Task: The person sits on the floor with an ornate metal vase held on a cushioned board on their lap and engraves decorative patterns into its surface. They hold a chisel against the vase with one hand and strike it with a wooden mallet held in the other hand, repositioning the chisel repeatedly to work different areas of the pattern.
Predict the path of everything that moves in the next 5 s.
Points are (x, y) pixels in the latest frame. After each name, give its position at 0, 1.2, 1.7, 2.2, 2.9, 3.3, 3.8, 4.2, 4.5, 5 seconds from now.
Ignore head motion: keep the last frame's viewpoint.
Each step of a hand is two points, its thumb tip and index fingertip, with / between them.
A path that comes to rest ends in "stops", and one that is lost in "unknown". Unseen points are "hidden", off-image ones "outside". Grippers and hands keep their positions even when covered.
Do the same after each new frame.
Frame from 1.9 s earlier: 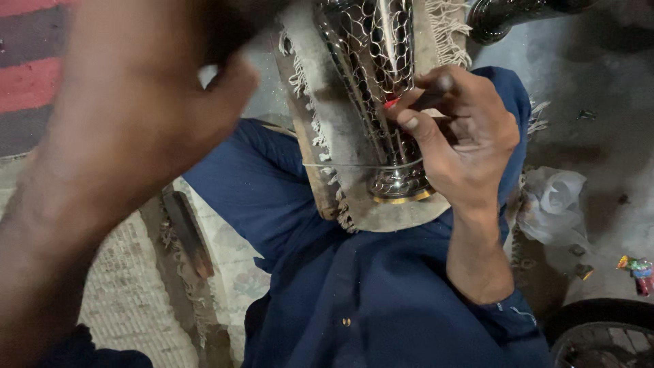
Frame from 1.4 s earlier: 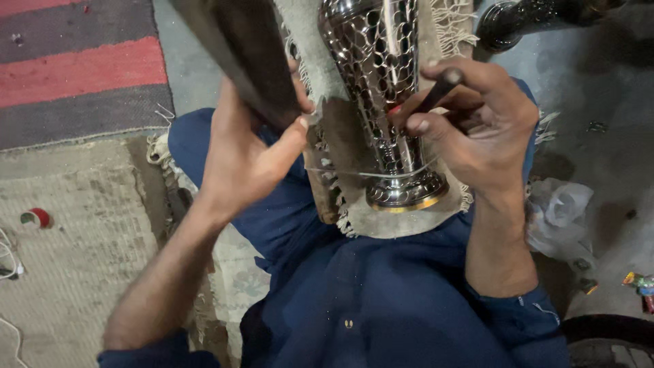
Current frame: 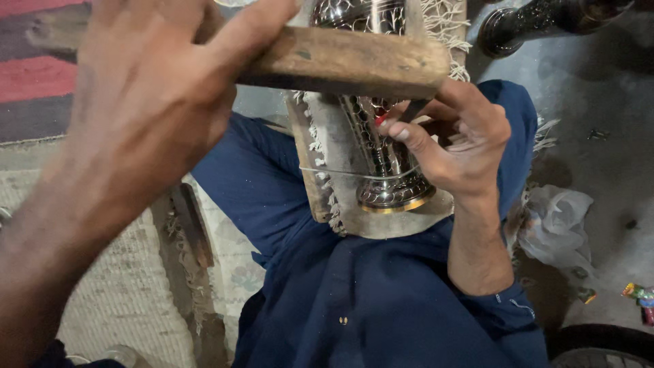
wooden mallet stick: (261, 53) (272, 43) (263, 25) (224, 50) (266, 63) (293, 24) (282, 44) (281, 37) outside (284, 31)
dark metal chisel: (411, 111) (408, 108) (410, 101) (446, 76) (402, 96) (397, 98) (397, 101) stops
left hand: (231, 61)/(269, 8) (225, 43)/outside (228, 41)/outside (228, 113)/(219, 28) (237, 121)/(226, 52) (244, 97)/outside (241, 74)/outside (241, 66)/outside (250, 48)/outside (246, 42)/outside
right hand: (395, 123)/(416, 84) (398, 122)/(419, 77) (402, 120)/(430, 70) (428, 88)/(442, 50) (397, 113)/(409, 73) (390, 118)/(398, 78) stops

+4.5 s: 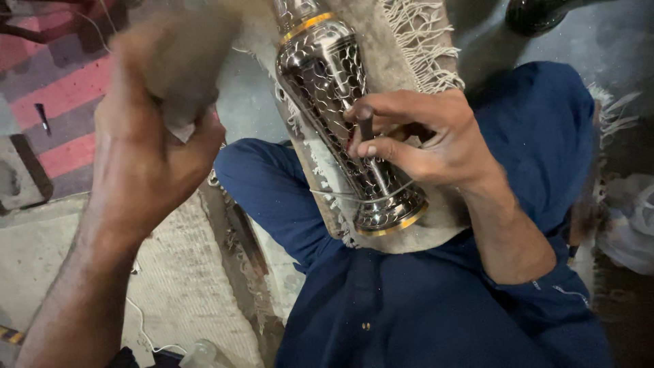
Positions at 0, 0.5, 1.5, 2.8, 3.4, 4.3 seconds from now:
wooden mallet stick: (186, 77) (242, 94) (243, 131) (284, 139) (246, 128) (218, 117)
dark metal chisel: (366, 130) (366, 132) (495, 60) (338, 131) stops
left hand: (217, 115)/(207, 39) (217, 109)/(205, 34) (254, 166)/(247, 138) (286, 174)/(271, 146) (250, 166)/(212, 126) (229, 140)/(196, 99)
right hand: (368, 147)/(356, 111) (367, 145)/(359, 109) (475, 79)/(483, 47) (346, 143)/(322, 116) (352, 136)/(339, 103) (355, 140)/(341, 109)

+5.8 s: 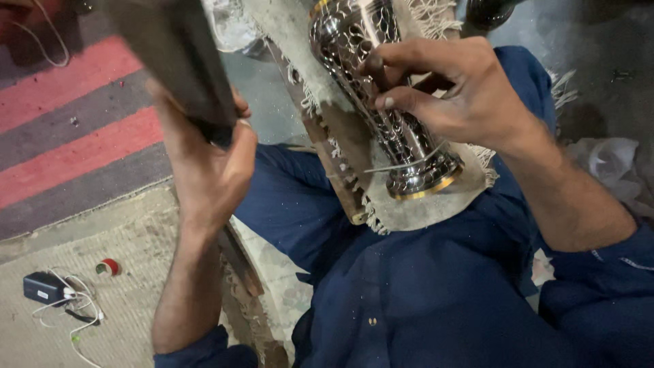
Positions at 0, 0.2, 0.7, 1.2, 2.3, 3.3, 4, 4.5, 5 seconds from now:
wooden mallet stick: (186, 72) (261, 90) (220, 117) (294, 133) (285, 149) (258, 143) (254, 120) (256, 120) (193, 142)
dark metal chisel: (379, 78) (369, 87) (478, 16) outside (384, 62) (353, 84) (349, 91) stops
left hand: (245, 119)/(180, 60) (232, 114)/(213, 66) (251, 154)/(229, 124) (294, 168)/(285, 127) (365, 191)/(361, 145) (278, 173)/(243, 136) (254, 158)/(219, 111) (243, 158)/(212, 105) (237, 147)/(200, 97)
right hand: (390, 91)/(375, 61) (378, 102)/(362, 62) (454, 44)/(455, 23) outside (405, 76)/(379, 50) (379, 94)/(343, 69) (378, 101)/(342, 75) stops

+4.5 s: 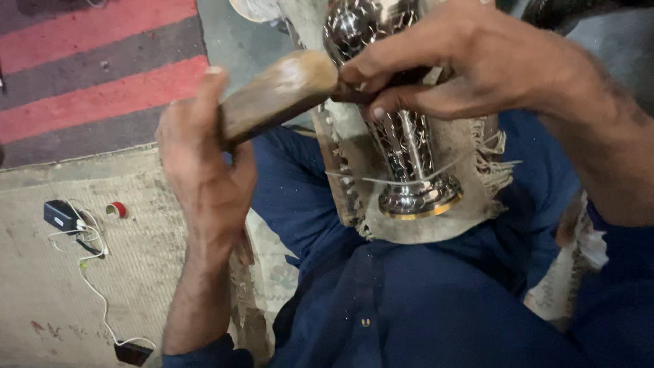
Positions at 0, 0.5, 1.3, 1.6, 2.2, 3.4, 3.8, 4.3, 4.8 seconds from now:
wooden mallet stick: (255, 107) (186, 121) (258, 98) (272, 104) (238, 105) (264, 101) (254, 102) (258, 93) (187, 110)
dark metal chisel: (354, 96) (355, 99) (363, 86) (356, 90) (352, 76) (351, 83) (356, 85) stops
left hand: (240, 141)/(210, 86) (236, 130)/(198, 78) (245, 135)/(221, 83) (255, 137)/(230, 100) (264, 145)/(231, 109) (249, 128)/(202, 79) (245, 125)/(216, 86) (248, 122)/(221, 72) (249, 117)/(215, 66)
right hand: (386, 109)/(352, 79) (387, 113)/(350, 81) (385, 100)/(355, 71) (384, 101)/(350, 74) (384, 93)/(355, 56) (385, 105)/(354, 71) (394, 104)/(361, 72) (383, 99)/(348, 72) (386, 97)/(351, 73)

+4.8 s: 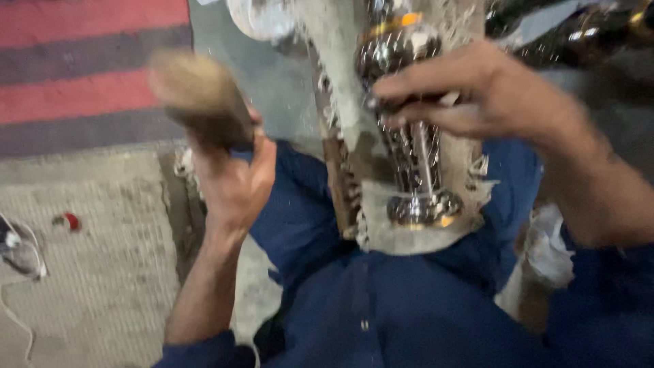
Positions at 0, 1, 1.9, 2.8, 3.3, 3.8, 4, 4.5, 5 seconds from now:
wooden mallet stick: (213, 112) (293, 110) (247, 127) (242, 133) (300, 132) (290, 129) (203, 161) (247, 160) (256, 148)
dark metal chisel: (383, 106) (376, 101) (395, 100) (390, 105) (386, 118) (386, 112) (454, 57) (394, 97) (391, 104)
left hand: (268, 125)/(253, 72) (272, 138)/(256, 104) (309, 165)/(280, 129) (288, 171)/(258, 152) (275, 166)/(257, 125) (273, 168)/(258, 124) (282, 174)/(234, 135) (294, 190)/(268, 157) (280, 179)/(235, 149)
right hand: (408, 117)/(381, 92) (395, 116)/(373, 84) (413, 117)/(390, 86) (406, 121)/(388, 92) (403, 129)/(378, 106) (413, 119)/(392, 95) (448, 78)/(435, 59) (411, 108)/(384, 77) (409, 118)/(384, 84)

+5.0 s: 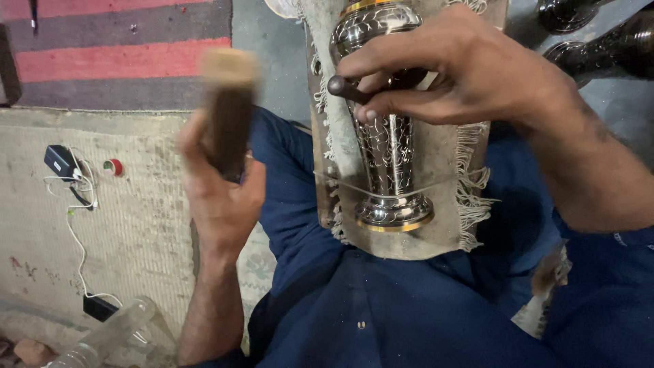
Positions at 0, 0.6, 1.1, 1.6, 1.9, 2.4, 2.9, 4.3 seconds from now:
wooden mallet stick: (229, 123) (268, 105) (265, 109) (220, 113) (263, 107) (272, 95) (266, 109) (281, 127)
dark metal chisel: (352, 93) (357, 90) (372, 89) (374, 93) (382, 91) (376, 81) (367, 92) (472, 42)
left hand: (254, 156)/(203, 120) (252, 141)/(215, 92) (244, 135)/(222, 87) (244, 131)/(212, 83) (247, 130)/(220, 75) (255, 133)/(235, 72) (249, 126)/(224, 89) (399, 231)/(414, 223)
right hand: (373, 111)/(342, 71) (381, 109)/(355, 73) (388, 107)/(359, 77) (390, 107)/(361, 85) (395, 105)/(363, 83) (388, 96)/(359, 76) (381, 106)/(348, 76) (427, 34)/(468, 5)

